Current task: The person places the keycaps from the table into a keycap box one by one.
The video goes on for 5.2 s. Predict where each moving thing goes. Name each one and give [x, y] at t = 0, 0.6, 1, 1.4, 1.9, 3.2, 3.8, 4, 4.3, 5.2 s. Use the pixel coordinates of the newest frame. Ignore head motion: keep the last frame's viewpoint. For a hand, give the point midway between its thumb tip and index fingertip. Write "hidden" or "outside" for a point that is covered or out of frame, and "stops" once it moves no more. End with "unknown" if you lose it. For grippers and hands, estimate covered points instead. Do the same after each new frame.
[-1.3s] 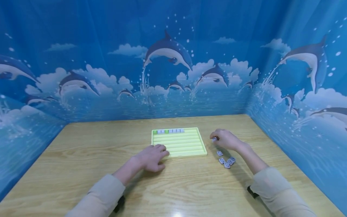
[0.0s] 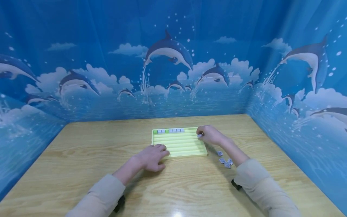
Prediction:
pale lavender keycap: [200, 136] [195, 137] [194, 135] [192, 132] [191, 129] [186, 130] stops
right hand: [198, 137] [194, 138] [193, 135] [190, 134] [189, 131] [186, 130] stops

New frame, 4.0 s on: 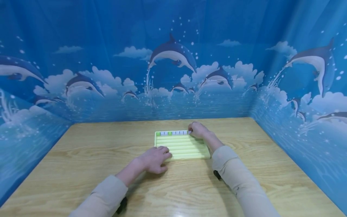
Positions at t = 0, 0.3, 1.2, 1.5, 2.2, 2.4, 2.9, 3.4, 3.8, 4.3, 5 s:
pale lavender keycap: [223, 157] [223, 157] [223, 157] [223, 157] [223, 157] [223, 157] [223, 157] [223, 157] [223, 155] [222, 150] [219, 147]
right hand: [189, 134] [189, 134] [188, 134] [190, 131] [208, 135] [213, 140] [220, 153] [220, 156] [221, 156] [222, 153] [219, 149]

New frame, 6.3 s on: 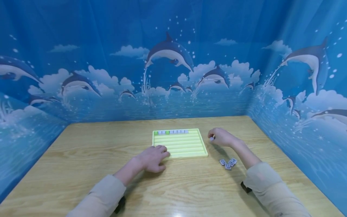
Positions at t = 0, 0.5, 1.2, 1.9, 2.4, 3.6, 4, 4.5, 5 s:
pale lavender keycap: [211, 139] [208, 135] [202, 131] [198, 129] [195, 130] [191, 131] stops
right hand: [209, 140] [206, 136] [201, 132] [196, 129] [194, 130] [192, 132] stops

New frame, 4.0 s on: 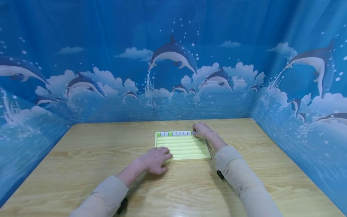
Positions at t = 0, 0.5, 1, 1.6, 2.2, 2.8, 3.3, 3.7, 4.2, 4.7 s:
pale lavender keycap: [226, 165] [226, 165] [226, 165] [226, 165] [226, 165] [225, 164] [225, 163] [224, 162] [223, 158] [221, 156]
right hand: [193, 134] [192, 134] [192, 134] [200, 133] [217, 145] [222, 164] [223, 166] [222, 165] [222, 160] [220, 157]

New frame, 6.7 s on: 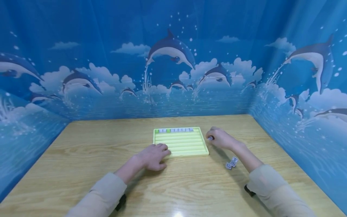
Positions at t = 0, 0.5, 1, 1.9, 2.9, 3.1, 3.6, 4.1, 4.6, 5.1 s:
pale lavender keycap: [210, 139] [206, 132] [202, 130] [197, 128] stops
right hand: [209, 140] [204, 131] [200, 129] [195, 129] [194, 131] [194, 131] [194, 130] [200, 132] [208, 138] [220, 150]

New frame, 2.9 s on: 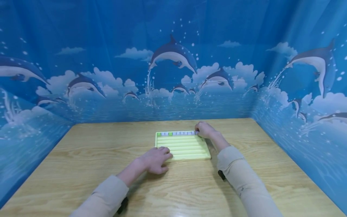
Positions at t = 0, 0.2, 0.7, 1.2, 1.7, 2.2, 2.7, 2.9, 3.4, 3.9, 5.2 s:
pale lavender keycap: [231, 169] [231, 169] [231, 169] [231, 169] [231, 169] [231, 169] [231, 169] [230, 168] [228, 166] [224, 161] [212, 152]
right hand: [196, 134] [196, 134] [196, 133] [202, 135] [210, 141] [222, 153] [226, 167] [226, 170] [227, 168] [223, 163] [210, 153]

